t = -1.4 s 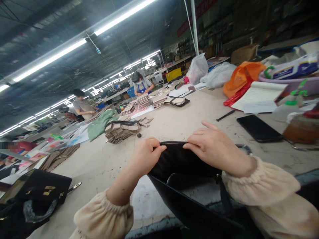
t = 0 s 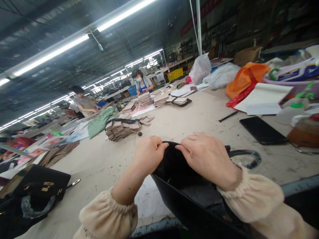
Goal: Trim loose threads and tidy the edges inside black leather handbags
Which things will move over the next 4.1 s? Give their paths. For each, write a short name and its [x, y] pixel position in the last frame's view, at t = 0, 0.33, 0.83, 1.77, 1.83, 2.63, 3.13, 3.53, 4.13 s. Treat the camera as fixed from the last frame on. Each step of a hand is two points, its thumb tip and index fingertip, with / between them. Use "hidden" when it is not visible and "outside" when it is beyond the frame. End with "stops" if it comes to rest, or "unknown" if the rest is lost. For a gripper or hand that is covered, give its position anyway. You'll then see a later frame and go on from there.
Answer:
black leather handbag: [193, 193] [195, 192] [196, 194] [193, 193] [193, 195] [191, 224] [210, 238] [205, 235] [201, 231]
left hand: [167, 143]/[160, 153] [166, 143]/[160, 152] [166, 143]/[161, 152] [163, 159]/[155, 143] [161, 160]/[158, 148] [146, 183]/[159, 168] [179, 172]/[178, 161] [178, 164]/[174, 166] [171, 160]/[170, 160]
right hand: [180, 146]/[187, 152] [190, 149]/[194, 144] [187, 147]/[193, 146] [178, 144]/[181, 150] [178, 144]/[181, 149] [178, 169]/[190, 170] [196, 169]/[214, 179] [195, 170]/[218, 182] [181, 165]/[188, 170]

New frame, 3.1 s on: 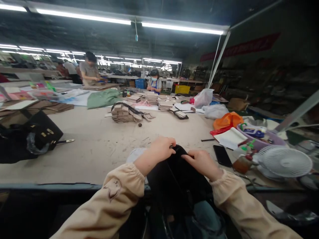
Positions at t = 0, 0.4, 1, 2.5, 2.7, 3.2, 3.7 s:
left hand: [174, 153]/[175, 148] [174, 149]/[170, 151] [170, 147]/[168, 147] [158, 155]/[162, 138] [153, 153]/[162, 140] [159, 150]/[158, 147] [160, 149]/[161, 152]
right hand: [183, 155]/[189, 164] [182, 155]/[191, 164] [176, 150]/[178, 155] [177, 146]/[177, 152] [174, 147]/[175, 152] stops

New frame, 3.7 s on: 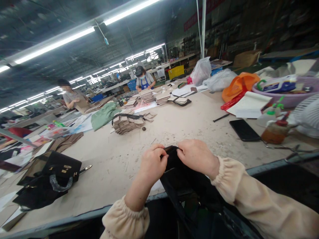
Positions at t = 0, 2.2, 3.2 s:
black leather handbag: [194, 193] [185, 181] [189, 183]
left hand: [166, 155]/[168, 157] [163, 149]/[162, 152] [169, 150]/[168, 151]
right hand: [180, 148]/[182, 152] [168, 148]/[171, 147] [177, 144]/[182, 148]

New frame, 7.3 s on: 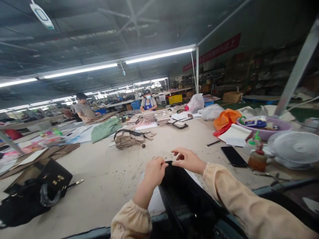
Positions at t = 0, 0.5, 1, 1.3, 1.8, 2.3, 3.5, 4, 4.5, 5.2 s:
black leather handbag: [188, 202] [182, 194] [185, 207] [185, 209] [187, 208] [188, 208] hidden hidden [174, 178] [188, 207]
left hand: [165, 164]/[165, 167] [166, 167]/[167, 165] [161, 170]/[161, 167] [161, 168]/[161, 166] [163, 166]/[164, 166] [164, 164]/[165, 167] unknown
right hand: [173, 162]/[172, 155] [170, 163]/[169, 165] stops

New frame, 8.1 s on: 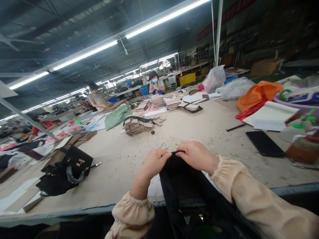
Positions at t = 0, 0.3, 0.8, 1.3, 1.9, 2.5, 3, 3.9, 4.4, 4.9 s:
black leather handbag: [193, 199] [188, 189] [195, 187] [196, 187] [198, 184] [197, 185] [198, 188] [197, 206] [174, 211] [173, 193]
left hand: [170, 154]/[170, 160] [159, 156]/[162, 152] [160, 154]/[170, 159] [162, 153]/[169, 163] [163, 154]/[168, 163] [162, 154]/[167, 163] [161, 154]/[169, 160] [180, 149]/[176, 154] [157, 158]/[157, 158] [135, 174]/[138, 167]
right hand: [178, 152]/[180, 155] [178, 152]/[182, 157] [175, 156]/[176, 150] [166, 156]/[173, 156] [170, 155]/[177, 155] [176, 155]/[178, 154] [174, 152]/[178, 153] [243, 232]/[227, 237] outside outside/[198, 206]

